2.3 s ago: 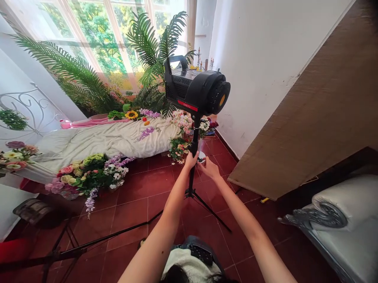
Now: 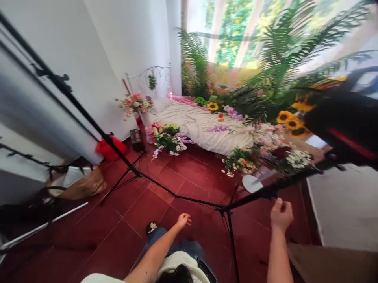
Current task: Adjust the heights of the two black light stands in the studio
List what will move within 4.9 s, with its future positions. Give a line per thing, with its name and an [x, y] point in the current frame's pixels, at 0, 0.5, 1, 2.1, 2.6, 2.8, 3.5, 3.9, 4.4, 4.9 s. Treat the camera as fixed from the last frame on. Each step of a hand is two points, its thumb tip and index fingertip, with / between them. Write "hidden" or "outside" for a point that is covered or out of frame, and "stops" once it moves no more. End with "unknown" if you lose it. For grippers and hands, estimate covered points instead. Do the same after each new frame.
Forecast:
black light stand with dome reflector lamp: [80, 108] [80, 108] [80, 108] [71, 99] [71, 98] [71, 99] [72, 102] [78, 109] [85, 117] [89, 123]
left hand: [191, 216]/[191, 219] [94, 251]/[92, 254] [83, 234]/[79, 237] [76, 104]/[77, 107] [76, 104]/[78, 107] [76, 105]/[76, 106] [78, 106]/[75, 108] [85, 113]/[83, 115] [89, 116]/[86, 118] unknown
right hand: [280, 200]/[278, 202] [179, 196]/[179, 198] [107, 190]/[111, 192] [106, 130]/[106, 134] [104, 132]/[106, 133] [104, 133]/[105, 133] [107, 133]/[104, 134] [107, 132]/[105, 134] [107, 133]/[108, 134] [107, 132]/[109, 133]

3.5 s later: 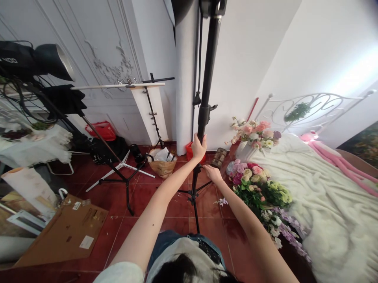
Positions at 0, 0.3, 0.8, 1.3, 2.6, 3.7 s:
black light stand with dome reflector lamp: [203, 118] [202, 125] [201, 134] [200, 140] [200, 145] [199, 145]
left hand: [206, 137]/[201, 135] [205, 145]/[202, 143] [205, 149]/[202, 147] unknown
right hand: [205, 170]/[202, 168] [206, 169]/[203, 167] [206, 168]/[206, 169] [207, 169]/[207, 169] [206, 169]/[206, 168] [205, 162]/[203, 169]

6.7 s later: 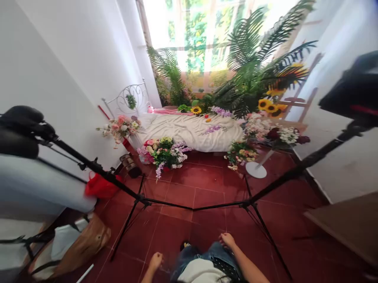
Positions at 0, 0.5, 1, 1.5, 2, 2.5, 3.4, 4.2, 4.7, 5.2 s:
black light stand with boxy red-striped LED light: [298, 168] [298, 168] [307, 152] [299, 150] [297, 151] [298, 151] [300, 150] [315, 122] [332, 105] [322, 102]
right hand: [218, 237]/[221, 240] [302, 233]/[300, 235] unknown

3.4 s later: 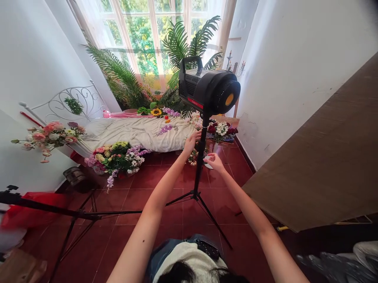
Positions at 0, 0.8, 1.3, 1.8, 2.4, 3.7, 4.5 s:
black light stand with boxy red-striped LED light: [203, 143] [207, 119] [210, 105] [212, 103] [211, 102] stops
left hand: [198, 134]/[202, 133] [204, 156]/[202, 152] [205, 152]/[201, 149] stops
right hand: [203, 158]/[207, 156] [203, 125]/[202, 122] [205, 108]/[205, 106] [203, 165]/[203, 160] [206, 160]/[206, 157] [207, 159]/[207, 166] [203, 161]/[209, 164]

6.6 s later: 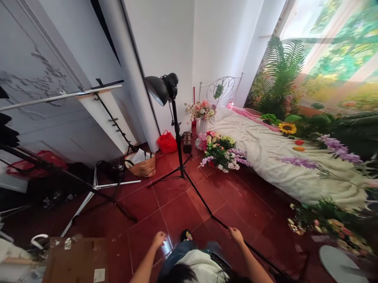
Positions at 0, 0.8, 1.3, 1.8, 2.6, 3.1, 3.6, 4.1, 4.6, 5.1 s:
right hand: [226, 225]/[230, 232] [193, 181]/[196, 181] [184, 136]/[183, 131] [184, 133]/[183, 131] [180, 131]/[182, 132] [179, 129]/[181, 135] [180, 131]/[181, 133] stops

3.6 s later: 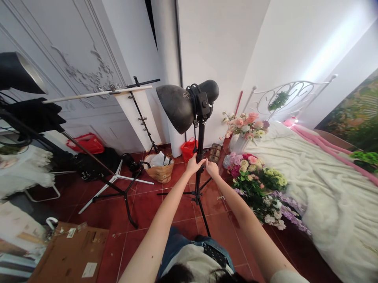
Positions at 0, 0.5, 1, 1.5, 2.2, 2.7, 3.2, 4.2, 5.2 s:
black light stand with dome reflector lamp: [200, 145] [201, 144] [201, 143] [201, 144] [202, 145] [202, 143] [204, 123] [206, 106] [204, 106]
left hand: [205, 160]/[202, 156] [204, 159]/[201, 155] [205, 160]/[201, 155] [204, 159]/[201, 155] [204, 159]/[201, 156] [193, 166]/[193, 163] [202, 164]/[200, 161] stops
right hand: [205, 162]/[206, 164] [209, 162]/[208, 166] [207, 161]/[206, 164] [208, 161]/[205, 166] [208, 163]/[208, 159] [196, 167]/[198, 165] [196, 139]/[198, 136] [207, 164]/[208, 162] [208, 168]/[206, 164]

